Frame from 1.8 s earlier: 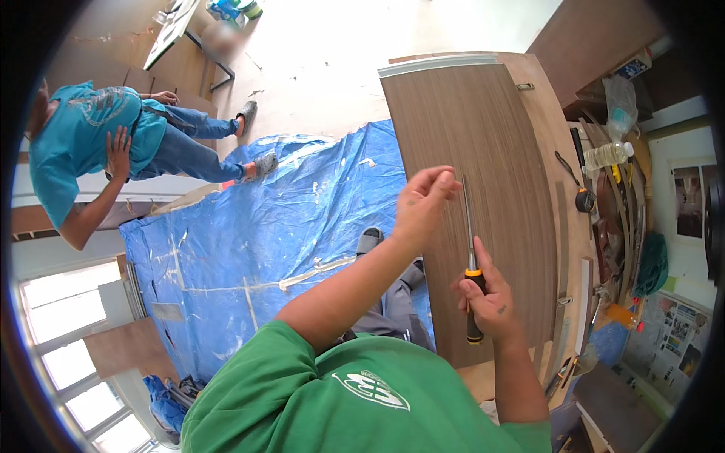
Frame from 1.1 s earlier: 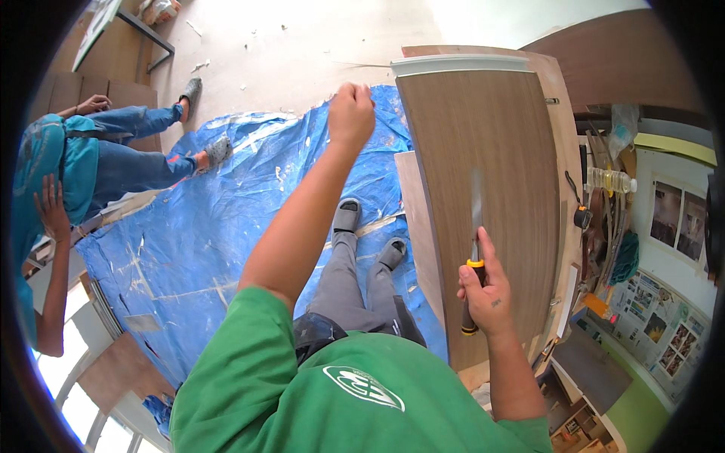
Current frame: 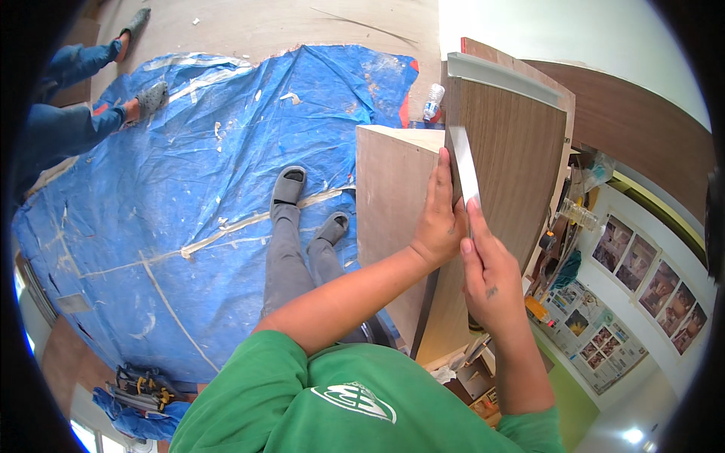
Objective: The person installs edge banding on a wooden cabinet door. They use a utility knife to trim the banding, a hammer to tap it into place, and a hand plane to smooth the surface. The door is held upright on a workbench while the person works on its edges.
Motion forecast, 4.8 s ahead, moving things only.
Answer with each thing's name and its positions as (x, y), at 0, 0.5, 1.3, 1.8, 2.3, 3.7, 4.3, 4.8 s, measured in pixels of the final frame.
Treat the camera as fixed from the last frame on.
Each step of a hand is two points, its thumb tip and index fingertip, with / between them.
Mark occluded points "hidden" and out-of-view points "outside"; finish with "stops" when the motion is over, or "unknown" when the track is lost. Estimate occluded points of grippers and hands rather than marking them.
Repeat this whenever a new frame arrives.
flat metal file with black and yellow handle: (472, 210) (472, 206) (475, 192) (472, 209) (477, 185) (470, 202) (474, 191) (478, 170)
right hand: (465, 247)/(471, 203) (469, 239)/(472, 197) (470, 226)/(475, 184) (468, 235)/(472, 196) (474, 219)/(477, 181) (466, 224)/(471, 185) (469, 219)/(474, 180) (472, 190)/(476, 154)

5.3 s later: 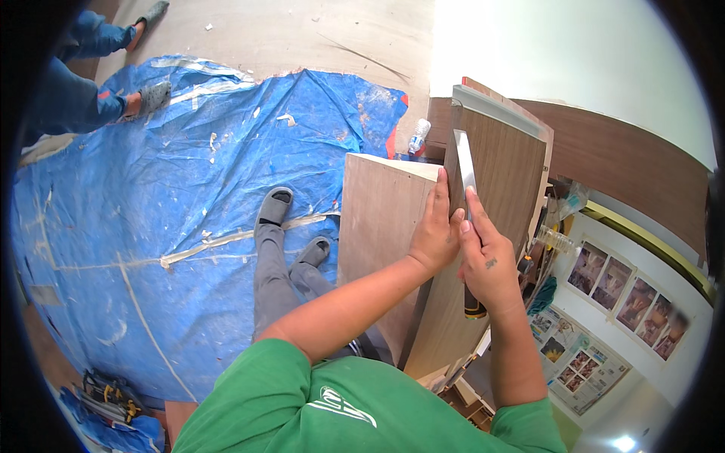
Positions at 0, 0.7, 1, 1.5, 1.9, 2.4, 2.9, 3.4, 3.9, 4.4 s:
flat metal file with black and yellow handle: (469, 204) (469, 202) (460, 187) (466, 218) (472, 193) (471, 209) (473, 190) (472, 172) (500, 260) (464, 331)
left hand: (462, 214)/(436, 170) (458, 218)/(434, 173) (462, 222)/(437, 172) (455, 215)/(433, 168) (458, 215)/(436, 169) (458, 213)/(435, 169) (460, 213)/(435, 168) (459, 215)/(434, 168) (435, 131)/(419, 107) (443, 213)/(456, 193)
right hand: (465, 228)/(468, 196) (465, 228)/(467, 196) (459, 211)/(460, 177) (462, 248)/(464, 212) (467, 224)/(469, 192) (467, 231)/(469, 197) (469, 214)/(469, 184) (467, 195)/(469, 164) (486, 276)/(506, 243) (446, 343)/(460, 319)

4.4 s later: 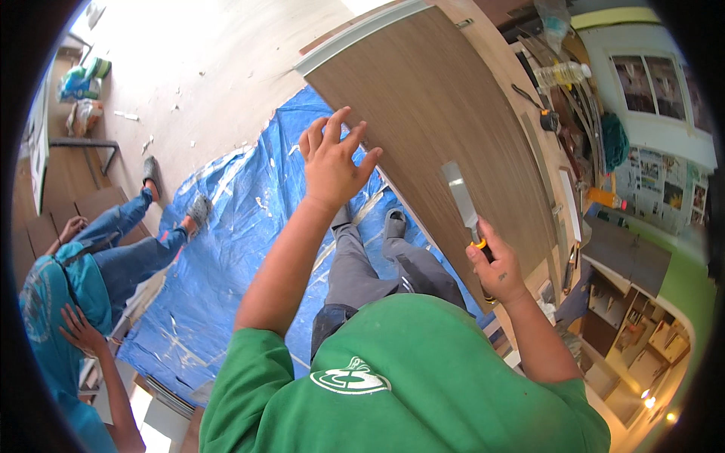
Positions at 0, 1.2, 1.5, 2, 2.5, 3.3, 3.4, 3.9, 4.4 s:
flat metal file with black and yellow handle: (475, 232) (536, 292) (533, 287) (527, 282) (532, 283) (541, 286) stops
claw hammer with teal handle: hidden (575, 201) (575, 201) (575, 201) (575, 201) (574, 199) (574, 197) (586, 191) (540, 351)
left hand: (370, 147)/(364, 126) (423, 250)/(445, 207) (400, 218)/(383, 162) (387, 195)/(370, 173) (407, 192)/(369, 166) (621, 380)/(608, 364) (616, 377)/(608, 358) (466, 232)/(466, 220) (416, 148)/(458, 144)
right hand: (469, 252)/(478, 220) (525, 293)/(524, 291) (521, 291)/(525, 289) (516, 290)/(524, 285) (524, 290)/(531, 285) (579, 201)/(581, 197) (574, 198)/(576, 191) (584, 200)/(589, 193) (542, 348)/(541, 347)

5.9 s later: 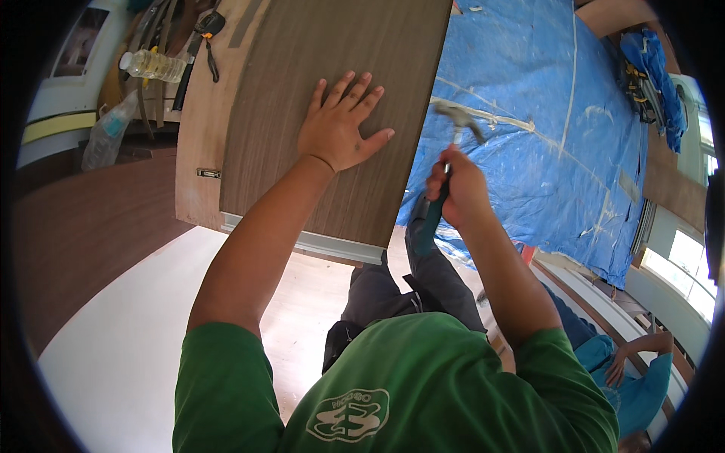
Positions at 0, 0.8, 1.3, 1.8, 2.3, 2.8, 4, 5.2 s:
claw hammer with teal handle: (449, 168) (440, 209) (427, 219) (421, 243) (422, 250) (448, 250) (405, 271) (423, 207)
right hand: (451, 149)/(444, 161) (445, 192)/(434, 208) (428, 206)/(420, 220) (424, 225)/(416, 240) (425, 233)/(416, 247) (450, 236)/(439, 235) (397, 248)/(398, 272) (425, 180)/(420, 204)

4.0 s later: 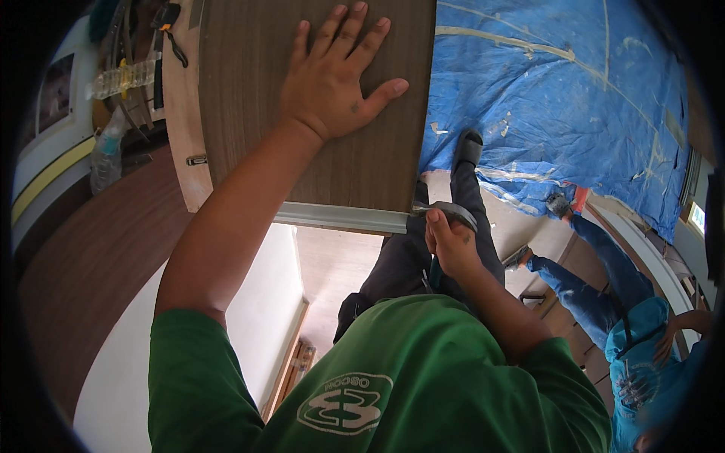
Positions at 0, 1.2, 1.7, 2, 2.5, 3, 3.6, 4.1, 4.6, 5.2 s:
claw hammer with teal handle: (442, 232) (455, 153) (459, 112) (461, 154) (450, 151) (458, 110) (464, 56) (466, 18) outside (500, 100)
left hand: (402, 86)/(390, 21) (406, 93)/(394, 24) (397, 93)/(387, 26) (392, 93)/(382, 28) (401, 40)/outside (409, 45)/outside stops
right hand: (429, 206)/(433, 234) (453, 119)/(451, 151) (461, 73)/(457, 106) (452, 125)/(442, 133) (433, 121)/(438, 153) (453, 74)/(460, 110) (458, 24)/(463, 56) outside/(464, 16) outside (483, 63)/(481, 69)

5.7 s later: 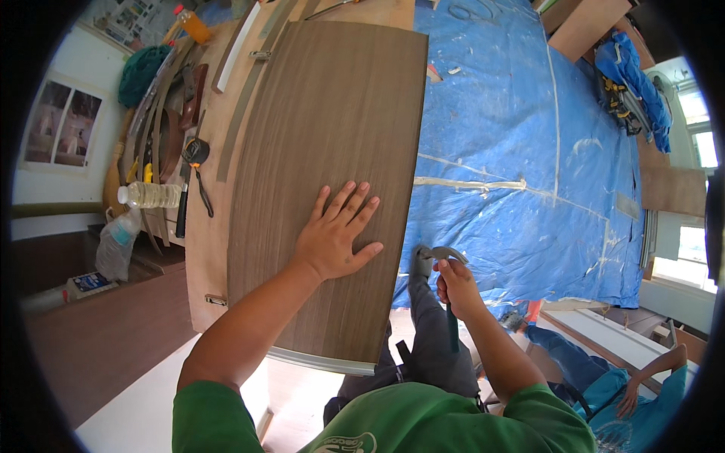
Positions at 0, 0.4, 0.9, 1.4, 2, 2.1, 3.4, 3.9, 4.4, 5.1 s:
claw hammer with teal handle: (447, 290) (438, 204) (432, 160) (442, 119) (441, 83) (442, 81) (438, 101) (439, 90) (439, 81) (442, 70)
left hand: (377, 246)/(374, 200) (382, 160)/(380, 119) (388, 140)/(387, 104) (393, 143)/(386, 104) unknown
right hand: (442, 262)/(435, 269) (444, 180)/(429, 190) (436, 138)/(423, 153) (451, 98)/(438, 110) (451, 60)/(441, 70) (450, 59)/(440, 69) (435, 77)/(436, 99) (436, 65)/(435, 86) (438, 58)/(436, 78) (439, 47)/(439, 66)

